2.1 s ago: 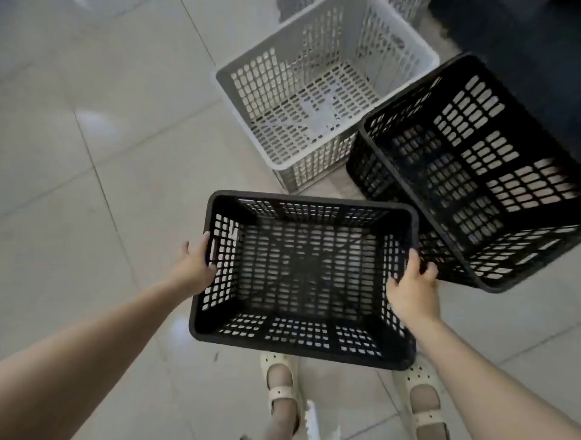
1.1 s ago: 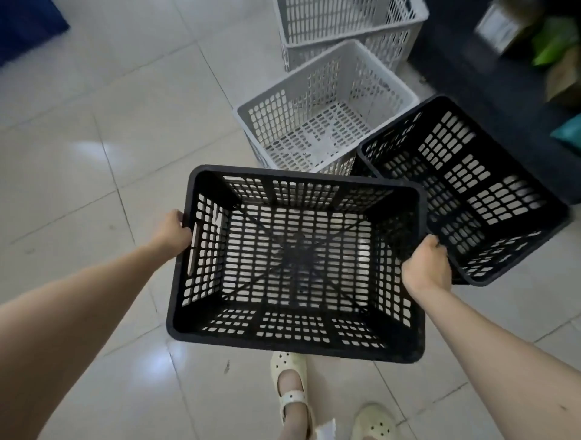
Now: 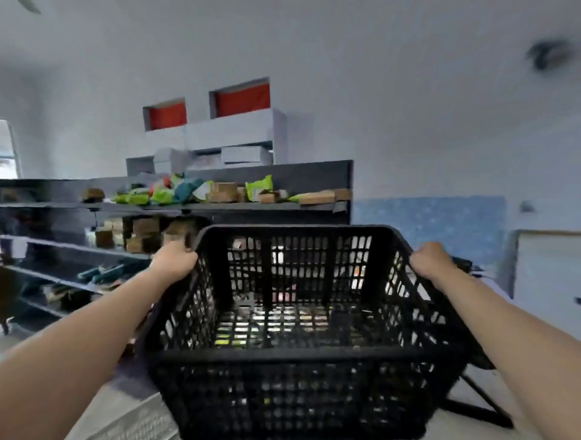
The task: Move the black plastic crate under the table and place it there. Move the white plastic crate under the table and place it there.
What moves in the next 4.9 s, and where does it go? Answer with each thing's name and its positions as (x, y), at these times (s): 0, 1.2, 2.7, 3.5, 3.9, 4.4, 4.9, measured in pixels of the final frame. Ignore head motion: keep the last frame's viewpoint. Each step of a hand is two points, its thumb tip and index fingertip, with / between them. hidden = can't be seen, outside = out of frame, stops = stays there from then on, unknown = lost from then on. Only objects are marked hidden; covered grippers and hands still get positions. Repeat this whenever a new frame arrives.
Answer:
black plastic crate: (304, 327) (486, 300) (453, 405) (455, 406) (455, 397) (459, 331) hidden
left hand: (193, 256)/(190, 268) (412, 268)/(407, 268) (404, 385)/(402, 382) (412, 384)/(409, 385) (422, 377)/(420, 378) (441, 302)/(436, 307) (403, 209)/(400, 210)
right hand: (415, 260)/(416, 265) (573, 291)/outside (495, 400)/(497, 403) (494, 402)/(503, 409) (484, 393)/(491, 397) (440, 303)/(437, 303) (413, 213)/(408, 213)

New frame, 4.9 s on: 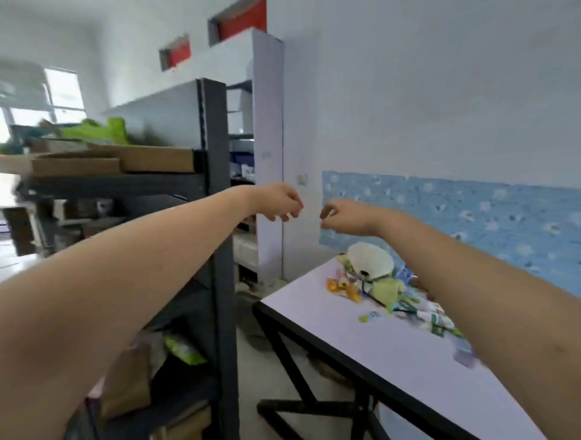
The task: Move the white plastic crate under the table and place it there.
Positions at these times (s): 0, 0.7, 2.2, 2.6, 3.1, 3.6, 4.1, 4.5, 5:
left hand: (300, 210)/(303, 211) outside outside outside outside outside outside outside outside
right hand: (322, 226)/(322, 222) outside outside outside outside outside outside outside outside

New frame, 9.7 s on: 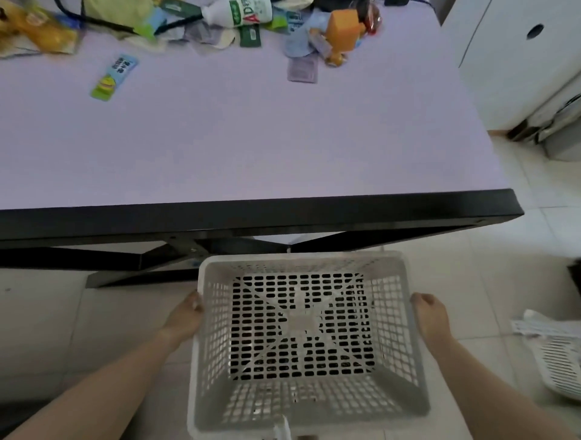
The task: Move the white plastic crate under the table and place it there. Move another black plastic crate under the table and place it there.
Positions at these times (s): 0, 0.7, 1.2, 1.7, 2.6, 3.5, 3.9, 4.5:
white plastic crate: (305, 337) (309, 335) (292, 302) stops
left hand: (206, 306)/(206, 296) (216, 302)/(208, 281) (246, 186)/(244, 168) unknown
right hand: (411, 297)/(411, 301) (380, 294)/(393, 274) (294, 202)/(295, 160) unknown

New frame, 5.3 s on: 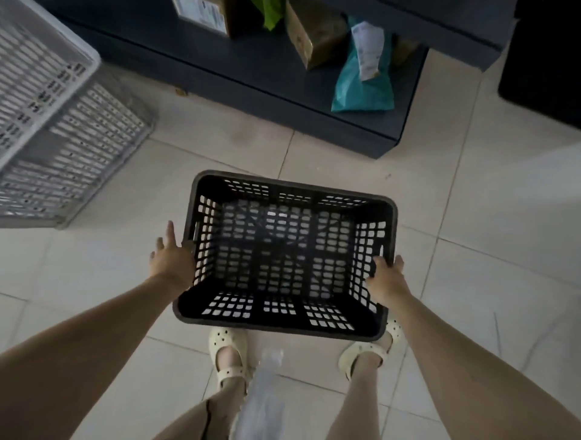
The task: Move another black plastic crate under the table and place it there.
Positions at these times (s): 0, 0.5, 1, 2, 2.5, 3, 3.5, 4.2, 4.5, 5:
black plastic crate: (287, 254) (287, 254) (298, 266) hidden hidden hidden hidden outside hidden hidden
left hand: (186, 257)/(193, 244) (186, 261)/(178, 232) (171, 237)/(166, 244) unknown
right hand: (369, 278)/(374, 258) (376, 272)/(387, 242) (445, 256)/(439, 265) unknown

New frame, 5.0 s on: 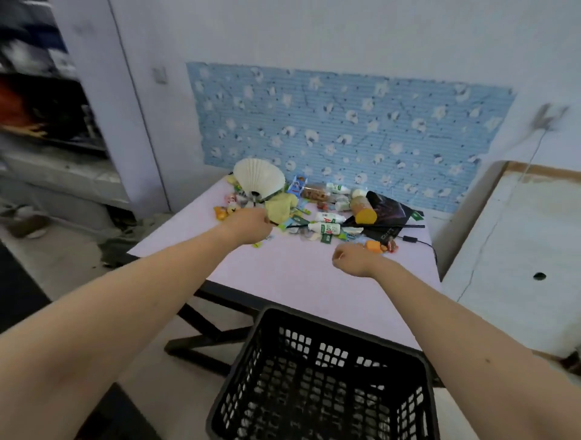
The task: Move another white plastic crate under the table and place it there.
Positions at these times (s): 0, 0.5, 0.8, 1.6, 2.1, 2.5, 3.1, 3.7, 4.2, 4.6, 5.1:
left hand: (267, 224)/(261, 231) outside unknown
right hand: (335, 263)/(335, 268) (14, 277)/(14, 269) unknown

